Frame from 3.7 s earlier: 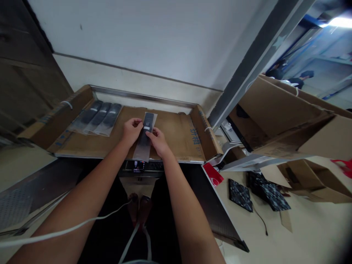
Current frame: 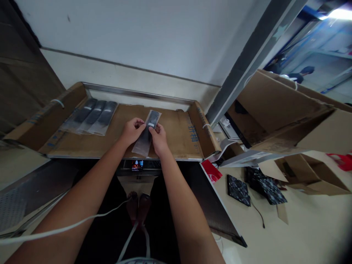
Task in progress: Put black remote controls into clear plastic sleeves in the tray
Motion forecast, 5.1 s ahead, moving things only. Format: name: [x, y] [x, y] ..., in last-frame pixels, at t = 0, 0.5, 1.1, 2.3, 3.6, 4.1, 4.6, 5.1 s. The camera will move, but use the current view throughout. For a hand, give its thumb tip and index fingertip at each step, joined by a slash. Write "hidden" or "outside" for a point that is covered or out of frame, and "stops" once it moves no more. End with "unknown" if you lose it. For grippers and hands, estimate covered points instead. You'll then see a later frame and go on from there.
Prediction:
black remote control: [150, 127] [158, 125] [155, 124] [160, 125] [171, 123] [174, 122] stops
clear plastic sleeve: [147, 132] [155, 129] [153, 128] [156, 127] [170, 126] [174, 126] stops
left hand: [146, 125]/[144, 124] [151, 131]/[148, 124] [149, 130]/[147, 122] [143, 123]/[141, 124] stops
right hand: [150, 127]/[154, 123] [159, 125]/[161, 124] [153, 126]/[156, 124] [154, 126]/[156, 124] [169, 135]/[165, 130] [181, 145]/[179, 144] [170, 131]/[172, 134] [173, 127]/[176, 125]

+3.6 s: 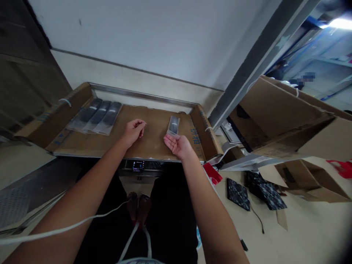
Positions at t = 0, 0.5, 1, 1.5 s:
right hand: [172, 137]/[168, 132] [183, 147]/[182, 146] [173, 133]/[174, 136] [176, 129]/[179, 127]

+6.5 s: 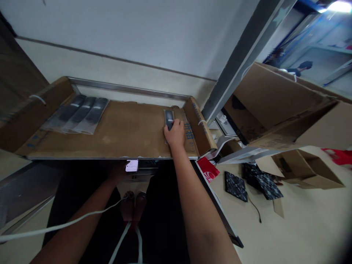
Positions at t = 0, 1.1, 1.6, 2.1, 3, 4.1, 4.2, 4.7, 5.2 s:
black remote control: [170, 122] [170, 123] [170, 122] [171, 122] [173, 119] [155, 130] [149, 132] [142, 131] [141, 129]
clear plastic sleeve: [170, 125] [170, 126] [170, 125] [171, 125] [174, 122] [159, 134] [153, 136] [146, 135] [145, 132]
left hand: [124, 172]/[130, 162] [128, 172]/[127, 169] unknown
right hand: [167, 126]/[172, 124] [168, 126]/[172, 123] [168, 126]/[172, 123] [167, 127]/[174, 125] [168, 116]/[172, 119] [152, 129]/[150, 129] [145, 131]/[142, 131] [137, 130]/[135, 129] [141, 130]/[138, 126]

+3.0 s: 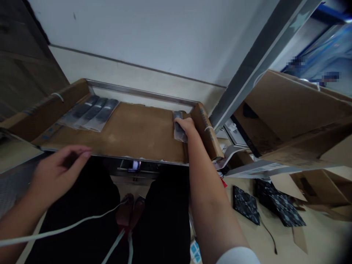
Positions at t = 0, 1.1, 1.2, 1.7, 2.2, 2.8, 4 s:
black remote control: [179, 124] [159, 133] [153, 134] [146, 133] [146, 130] [147, 130] [140, 120]
clear plastic sleeve: [179, 127] [163, 137] [156, 138] [150, 137] [149, 134] [150, 133] [143, 122]
right hand: [173, 120]/[178, 124] [156, 131]/[154, 132] [149, 132]/[146, 132] [141, 131]/[139, 130] [145, 131]/[143, 128] [145, 132]/[142, 127] [148, 127]/[147, 133]

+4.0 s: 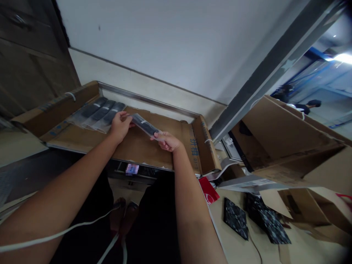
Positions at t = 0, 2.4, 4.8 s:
right hand: [154, 134]/[151, 139] [156, 130]/[153, 134] [156, 130]/[153, 132]

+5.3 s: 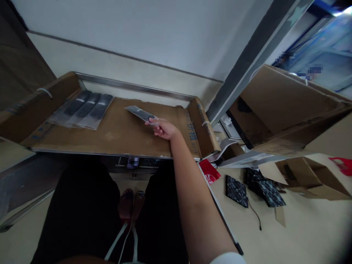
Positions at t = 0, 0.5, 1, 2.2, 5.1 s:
black remote control: [144, 115] [144, 116] [145, 114] [134, 113] [171, 114]
clear plastic sleeve: [146, 117] [146, 117] [147, 116] [135, 114] [125, 111]
right hand: [148, 120]/[146, 123] [148, 120]/[146, 124] [149, 119]/[147, 122] [146, 123]/[149, 126] [169, 121]/[178, 114]

